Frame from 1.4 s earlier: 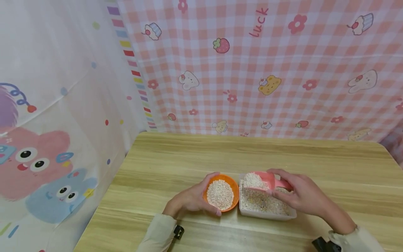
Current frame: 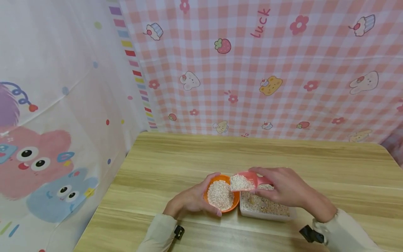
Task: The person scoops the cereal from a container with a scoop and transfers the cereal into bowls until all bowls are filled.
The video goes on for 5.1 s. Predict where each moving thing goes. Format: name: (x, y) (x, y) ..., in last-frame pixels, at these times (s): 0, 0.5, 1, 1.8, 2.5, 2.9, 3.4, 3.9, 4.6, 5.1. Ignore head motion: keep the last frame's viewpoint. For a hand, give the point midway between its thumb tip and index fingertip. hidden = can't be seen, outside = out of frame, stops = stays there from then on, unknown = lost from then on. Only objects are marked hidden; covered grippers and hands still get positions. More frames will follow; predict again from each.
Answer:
pink plastic scoop: (248, 181) (246, 183) (244, 183) (242, 184) (242, 183) (243, 181) (260, 179) (278, 187) (286, 190) (282, 192)
left hand: (220, 188) (220, 188) (220, 188) (220, 189) (220, 189) (220, 188) (220, 188) (220, 189) (221, 183) (234, 183)
right hand: (248, 179) (246, 180) (245, 181) (242, 181) (239, 181) (241, 180) (257, 178) (274, 186) (279, 190) (275, 191)

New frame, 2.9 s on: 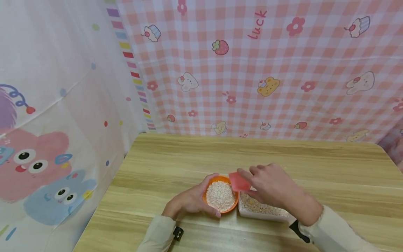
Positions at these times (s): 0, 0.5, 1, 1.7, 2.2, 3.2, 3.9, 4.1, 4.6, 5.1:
pink plastic scoop: (241, 181) (258, 180) (277, 187) (284, 190) (280, 192) (272, 197) (265, 200) stops
left hand: (218, 189) (218, 189) (218, 189) (219, 184) (233, 184) (242, 190) stops
right hand: (240, 180) (255, 179) (272, 187) (278, 190) (274, 191) (265, 194) (257, 196) (256, 197) (255, 197) (259, 196)

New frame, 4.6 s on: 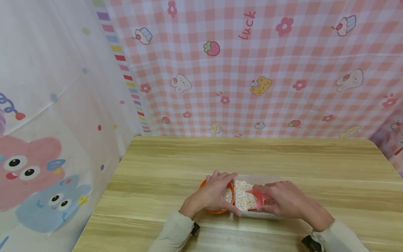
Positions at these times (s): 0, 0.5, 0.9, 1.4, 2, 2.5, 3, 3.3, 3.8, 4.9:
pink plastic scoop: (259, 199) (260, 197) (261, 196) (261, 194) (261, 194) (261, 193) (261, 193) (261, 192) (262, 192) (263, 189)
left hand: (237, 189) (237, 190) (237, 190) (237, 190) (238, 188) (224, 184) (216, 186) (214, 189) stops
right hand: (250, 196) (254, 195) (256, 194) (256, 192) (257, 191) (257, 191) (258, 190) (258, 190) (260, 189) (262, 186)

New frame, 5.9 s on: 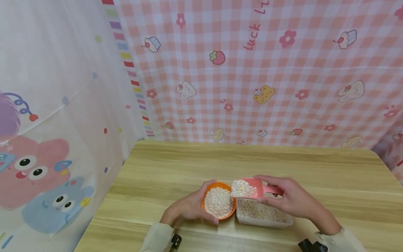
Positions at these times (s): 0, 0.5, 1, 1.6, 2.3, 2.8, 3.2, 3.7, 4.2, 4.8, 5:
pink plastic scoop: (253, 189) (241, 190) (236, 192) (232, 194) (230, 197) (232, 197) (237, 194) (253, 189) (265, 192) (268, 200) (270, 202)
left hand: (217, 195) (217, 195) (217, 195) (216, 195) (217, 195) (216, 195) (216, 195) (216, 195) (223, 184) (238, 192) (238, 192)
right hand: (252, 187) (240, 188) (234, 189) (230, 191) (226, 195) (229, 194) (235, 192) (249, 188) (262, 191) (266, 197) (268, 200)

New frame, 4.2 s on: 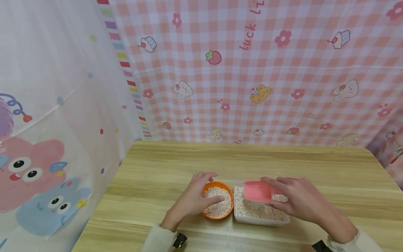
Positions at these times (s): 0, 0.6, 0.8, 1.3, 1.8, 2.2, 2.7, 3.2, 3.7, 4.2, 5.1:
pink plastic scoop: (261, 191) (265, 198) (267, 200) (265, 205) (260, 206) (257, 205) (254, 204) (254, 204) (255, 201) stops
left hand: (220, 183) (235, 192) stops
right hand: (259, 190) (263, 196) (265, 199) (261, 202) (255, 203) (251, 202) (247, 201) (247, 202) (251, 199) (255, 199) (255, 198)

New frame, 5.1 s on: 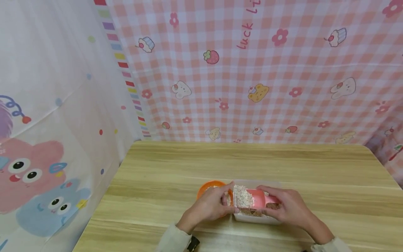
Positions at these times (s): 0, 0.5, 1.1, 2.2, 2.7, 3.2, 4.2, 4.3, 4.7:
pink plastic scoop: (256, 199) (256, 199) (257, 198) (256, 197) (257, 195) (253, 189) (229, 187) (228, 188) (223, 190)
left hand: (234, 191) (219, 181) (207, 185) (212, 194) stops
right hand: (254, 197) (254, 197) (254, 196) (254, 195) (256, 193) (252, 186) (226, 184) (225, 183) (222, 185)

